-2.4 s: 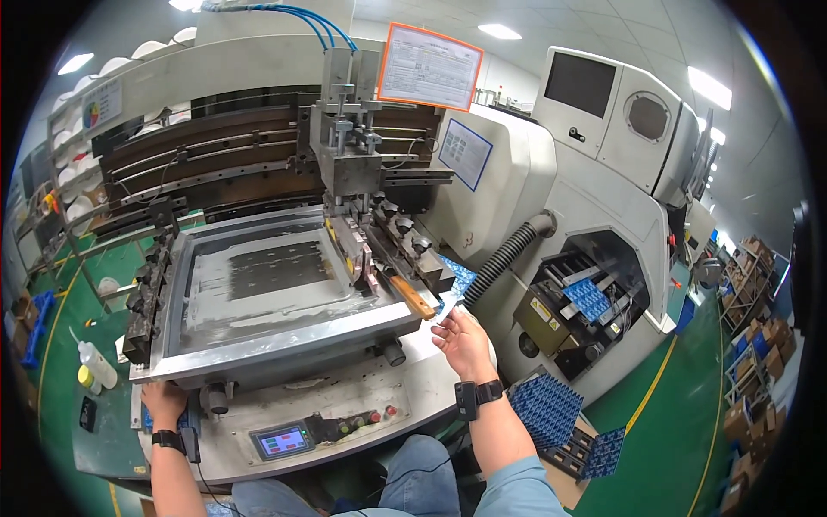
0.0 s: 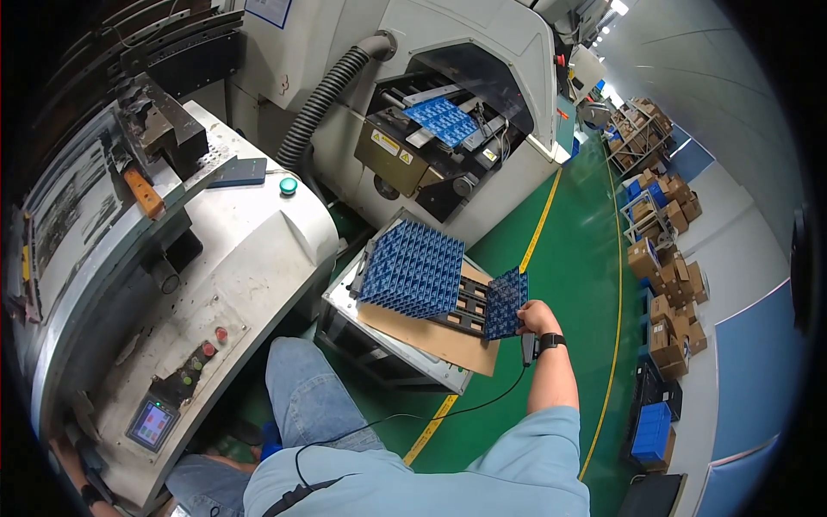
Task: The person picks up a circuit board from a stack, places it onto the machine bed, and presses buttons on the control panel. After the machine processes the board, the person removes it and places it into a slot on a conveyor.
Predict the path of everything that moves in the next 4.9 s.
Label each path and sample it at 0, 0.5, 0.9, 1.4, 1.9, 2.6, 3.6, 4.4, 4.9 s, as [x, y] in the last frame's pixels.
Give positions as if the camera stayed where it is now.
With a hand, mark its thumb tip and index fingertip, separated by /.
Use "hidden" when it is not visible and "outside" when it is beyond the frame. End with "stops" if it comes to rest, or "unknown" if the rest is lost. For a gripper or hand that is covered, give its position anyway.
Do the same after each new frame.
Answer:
blue circuit board: [505, 304] [503, 304] [521, 322] hidden hidden hidden hidden hidden [459, 333]
blue circuit board: hidden hidden hidden hidden hidden hidden [95, 278] [95, 278] [139, 235]
right hand: [517, 310]/[518, 313] [514, 312]/[516, 315] [537, 277]/[538, 269] [238, 402]/[235, 388] [274, 412]/[268, 401] [263, 399]/[262, 392] [171, 345]/[164, 337] [132, 233]/[141, 226] [200, 166]/[192, 176]

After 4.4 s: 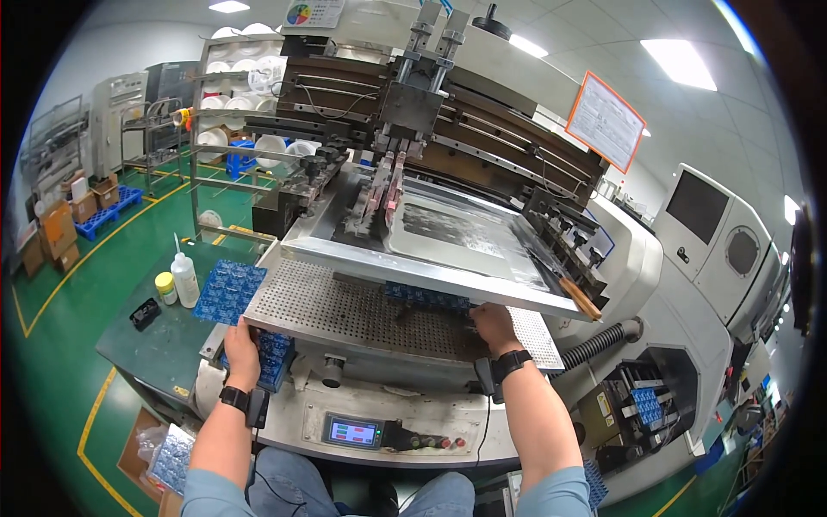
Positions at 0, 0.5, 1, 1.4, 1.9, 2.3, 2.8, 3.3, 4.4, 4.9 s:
blue circuit board: [428, 297] [495, 318] [537, 351] [541, 344] [545, 352] stops
blue circuit board: [229, 292] [229, 291] [203, 289] [272, 271] [428, 303] [420, 302] [416, 305] [423, 306] [406, 298] hidden
left hand: [240, 316]/[254, 332] [238, 313]/[249, 327] [209, 303]/[221, 312] [264, 286]/[270, 301] [399, 286]/[395, 290] [392, 297]/[385, 289] [390, 303]/[382, 294] [411, 321]/[405, 299] [261, 334]/[252, 312] [266, 320]/[248, 276]
right hand: [470, 310]/[475, 314] [558, 319]/[548, 321] [585, 356]/[577, 357] [542, 346]/[548, 336] [464, 327]/[469, 313] [466, 325]/[470, 310] [463, 327]/[468, 310] [464, 327]/[469, 310] [529, 405]/[555, 396] [560, 392]/[560, 390]

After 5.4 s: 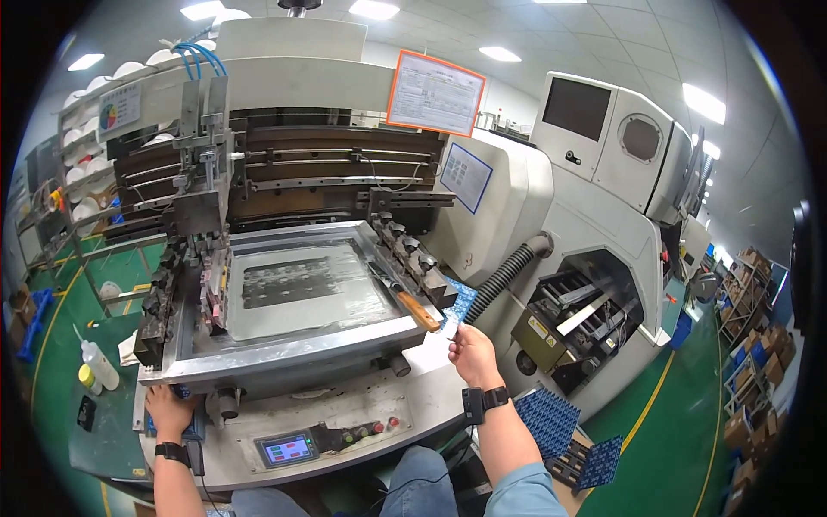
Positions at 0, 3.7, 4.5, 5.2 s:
blue circuit board: [456, 305] [589, 453] stops
blue circuit board: hidden [557, 434] [608, 413] [563, 336]
left hand: [195, 397]/[162, 373] [159, 388]/[146, 370] [169, 396]/[148, 376] [202, 411]/[177, 391]
right hand: [463, 325]/[458, 331] [572, 445]/[571, 453] [617, 424]/[615, 429] [571, 353]/[567, 356]

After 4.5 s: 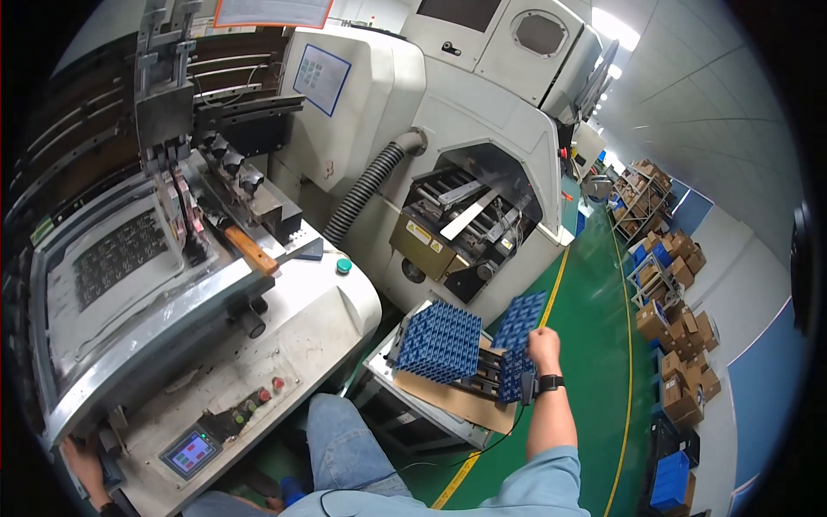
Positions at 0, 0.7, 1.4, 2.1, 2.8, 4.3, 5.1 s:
blue circuit board: hidden hidden [156, 313] [156, 313] [166, 301] [283, 283] [286, 272]
blue circuit board: [519, 321] [450, 239] stops
blue circuit board: hidden hidden hidden [132, 451] [132, 451] [103, 452] [58, 440]
left hand: [86, 438]/[63, 428] [117, 435]/[90, 426] [124, 430]/[98, 422] [135, 432]/[105, 429] [136, 429]/[104, 425] [103, 463]/[88, 459] unknown
right hand: [532, 331]/[530, 336] [463, 256]/[459, 261] [466, 257]/[458, 255] [218, 282]/[221, 274] [208, 263]/[216, 266] [307, 313]/[302, 305] [202, 308]/[196, 286]

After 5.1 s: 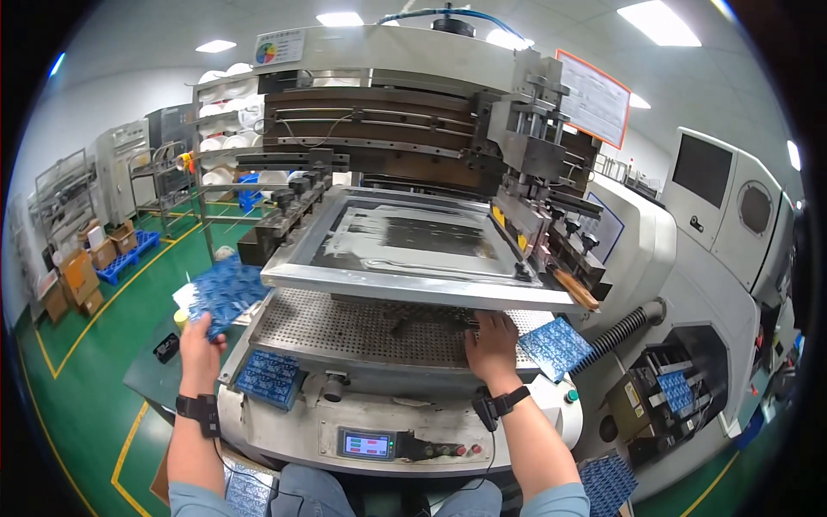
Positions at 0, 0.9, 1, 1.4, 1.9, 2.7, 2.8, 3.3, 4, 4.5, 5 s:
blue circuit board: [556, 349] [556, 349] [556, 349] [556, 349] [556, 349] [556, 349] [556, 349] [556, 349] [556, 349] [597, 312] [610, 329]
blue circuit board: [225, 292] [426, 312] [424, 312] [427, 313] [430, 313] [424, 310] [424, 310] [424, 310] hidden hidden hidden
left hand: [210, 314]/[210, 312] [387, 314]/[381, 303] [386, 317]/[380, 310] [391, 320]/[387, 311] [409, 336]/[400, 309] [320, 337]/[305, 309] [263, 347]/[245, 326] [288, 363]/[279, 343] [275, 338]/[259, 305] [279, 336]/[258, 298] [275, 338]/[254, 305]
right hand: [471, 334]/[479, 313] [462, 337]/[467, 313] [462, 336]/[466, 313] [462, 337]/[466, 315] [463, 337]/[466, 315] [452, 423]/[451, 402] [461, 476]/[459, 459] [556, 399]/[580, 388] [560, 404]/[587, 392] [598, 335]/[588, 338] [618, 356]/[613, 358]

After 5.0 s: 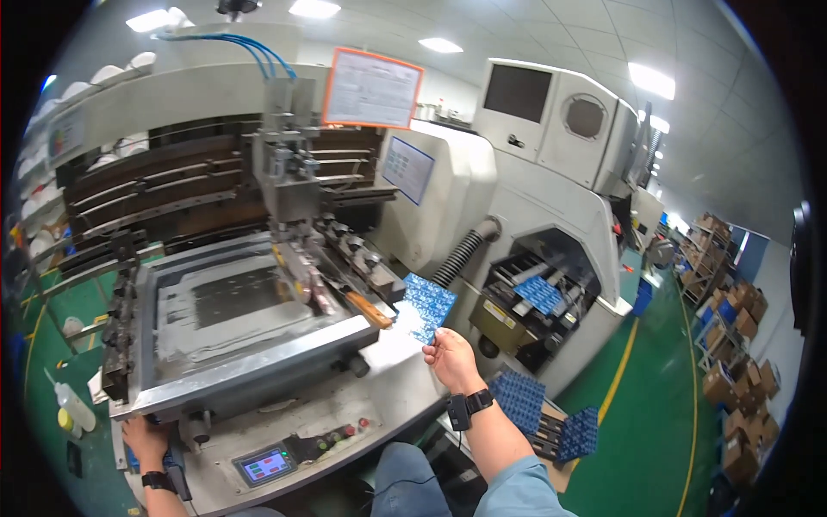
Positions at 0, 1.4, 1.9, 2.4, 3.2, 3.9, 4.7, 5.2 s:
blue circuit board: [424, 308] [573, 427] [571, 429] [568, 427] hidden hidden hidden hidden
blue circuit board: [178, 456] [178, 456] [178, 456] [178, 456] [178, 456] [131, 430] [112, 405] [133, 419]
right hand: [439, 330]/[435, 334] [583, 433]/[582, 436] [579, 437]/[579, 439] [563, 421]/[565, 419] [414, 464]/[404, 453] [406, 467]/[401, 457] [364, 455]/[353, 438] [317, 364]/[318, 360]

